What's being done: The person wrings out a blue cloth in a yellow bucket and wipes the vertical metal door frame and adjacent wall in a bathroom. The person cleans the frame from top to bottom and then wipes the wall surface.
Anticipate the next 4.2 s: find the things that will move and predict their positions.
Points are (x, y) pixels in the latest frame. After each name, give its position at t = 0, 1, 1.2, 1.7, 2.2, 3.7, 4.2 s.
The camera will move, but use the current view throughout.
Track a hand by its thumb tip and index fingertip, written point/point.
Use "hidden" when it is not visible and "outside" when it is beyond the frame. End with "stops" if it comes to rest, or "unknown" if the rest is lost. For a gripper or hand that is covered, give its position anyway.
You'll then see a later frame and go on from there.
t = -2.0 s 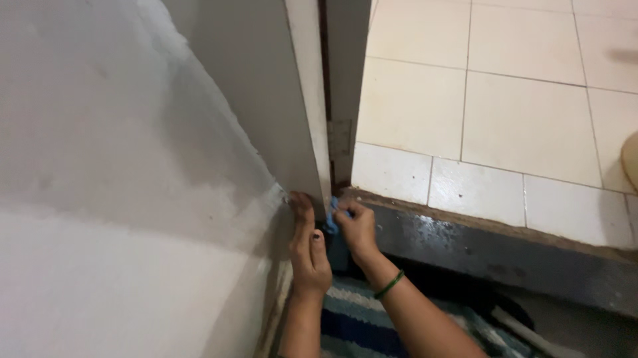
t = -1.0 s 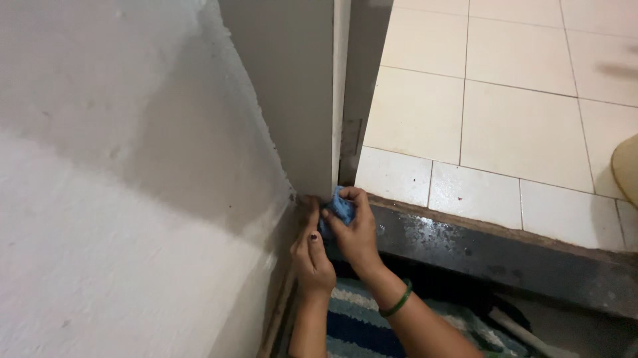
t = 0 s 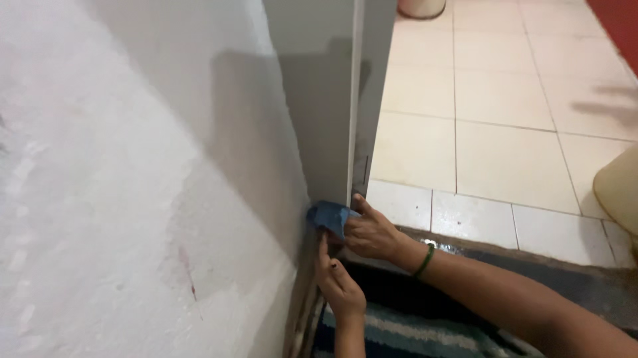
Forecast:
blue cloth: (329, 217) (349, 3) outside hidden hidden hidden hidden
left hand: (332, 259)/(325, 233) (397, 87)/outside unknown
right hand: (345, 236)/(341, 229) (327, 70)/outside outside unknown

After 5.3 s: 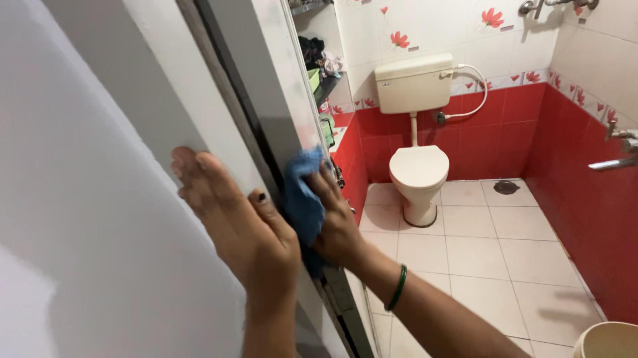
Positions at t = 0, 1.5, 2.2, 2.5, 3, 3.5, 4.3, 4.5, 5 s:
blue cloth: (302, 204) (339, 249) (301, 111) (335, 214) (354, 106) (271, 134) outside outside (282, 163)
left hand: (252, 190)/(202, 155) (301, 182)/(294, 145) (306, 210)/(307, 167) (279, 211)/(258, 169) (263, 216)/(219, 193) (267, 219)/(225, 193) (268, 229)/(233, 202) (269, 225)/(232, 200) (194, 57)/outside
right hand: (300, 219)/(293, 194) (343, 230)/(327, 226) (296, 138)/(285, 108) (333, 241)/(325, 219) (357, 114)/(352, 90) (288, 158)/(268, 125) outside (224, 8)/outside (292, 172)/(277, 148)

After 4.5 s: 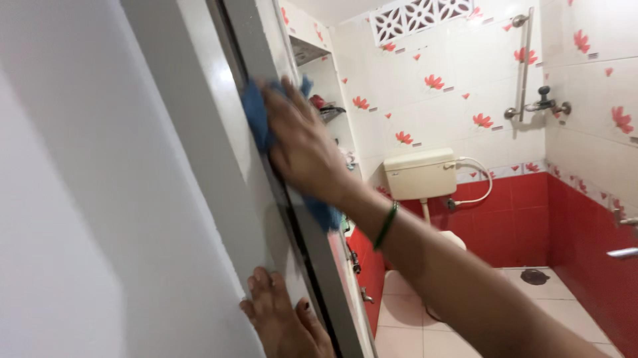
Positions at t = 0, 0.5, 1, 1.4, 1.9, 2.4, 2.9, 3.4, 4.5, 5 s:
blue cloth: (264, 129) (312, 245) (275, 122) (277, 143) (339, 296) (387, 297) (349, 312) outside (408, 229) (380, 213)
left hand: (300, 299)/(272, 275) (266, 173)/(210, 132) (266, 170)/(206, 131) (262, 175)/(208, 141) (273, 217)/(229, 195) (297, 267)/(312, 240) (303, 272)/(310, 254) outside/(405, 341) (408, 248)/(382, 225) (375, 215)/(357, 197)
right hand: (281, 140)/(262, 97) (320, 252)/(309, 232) (271, 87)/(251, 30) (273, 124)/(287, 76) (339, 313)/(346, 257) (378, 289)/(369, 267) (346, 332)/(349, 284) outside (408, 227)/(399, 216) (369, 202)/(361, 193)

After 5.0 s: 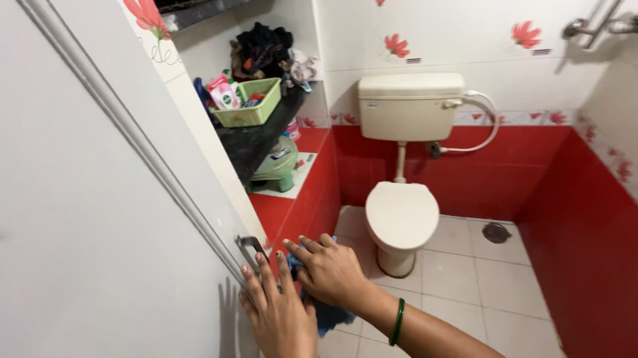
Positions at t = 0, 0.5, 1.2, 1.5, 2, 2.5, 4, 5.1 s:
blue cloth: (319, 303) (254, 198) (279, 189) (327, 190) (479, 142) outside outside hidden
light grey panel door: (105, 209) (105, 209) outside outside outside hidden hidden hidden
left hand: (310, 296)/(278, 250) (276, 226)/(242, 204) (286, 197)/(263, 175) (348, 188)/(331, 173) (530, 142)/outside unknown
right hand: (302, 268)/(289, 239) (243, 174)/(236, 174) (261, 181)/(256, 189) (329, 191)/(318, 193) (483, 137)/(467, 141) unknown

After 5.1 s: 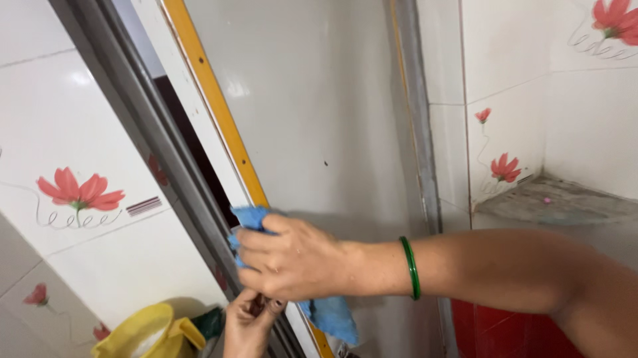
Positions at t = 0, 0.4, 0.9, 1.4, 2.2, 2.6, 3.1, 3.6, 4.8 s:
blue cloth: (284, 268) (278, 227) (310, 238) (341, 212) (462, 165) (602, 170) outside outside outside
light grey panel door: (314, 149) (314, 119) (316, 102) (338, 63) (462, 287) (498, 35) (548, 150) (578, 130) (553, 158)
left hand: (283, 299)/(279, 285) (299, 304)/(291, 277) (320, 309)/(313, 279) (362, 282)/(352, 252) (460, 282)/(414, 221) (505, 266)/(517, 207) outside outside outside
right hand: (255, 274)/(262, 266) (251, 243)/(255, 229) (282, 257)/(281, 247) (307, 252)/(308, 229) (417, 40)/(363, 22) (563, 171)/(539, 123) outside outside outside

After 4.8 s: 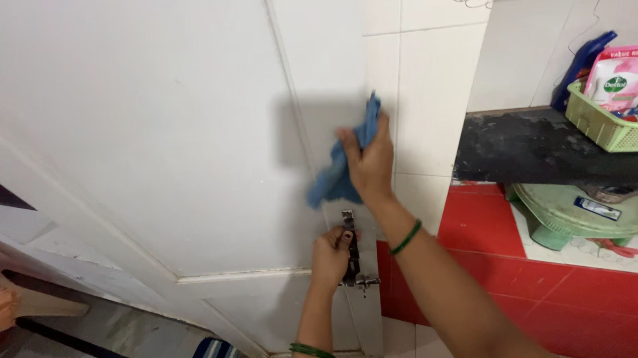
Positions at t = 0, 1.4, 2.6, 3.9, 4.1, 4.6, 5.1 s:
blue cloth: (344, 164) (327, 150) outside outside outside (134, 60) outside
light grey panel door: (189, 169) (203, 140) (141, 27) stops
left hand: (349, 232)/(355, 235) (348, 204)/(348, 207) outside (267, 88)/(232, 37) (205, 82)/(162, 32) (47, 65)/(7, 23) outside
right hand: (343, 129)/(367, 108) (340, 177)/(321, 153) outside unknown

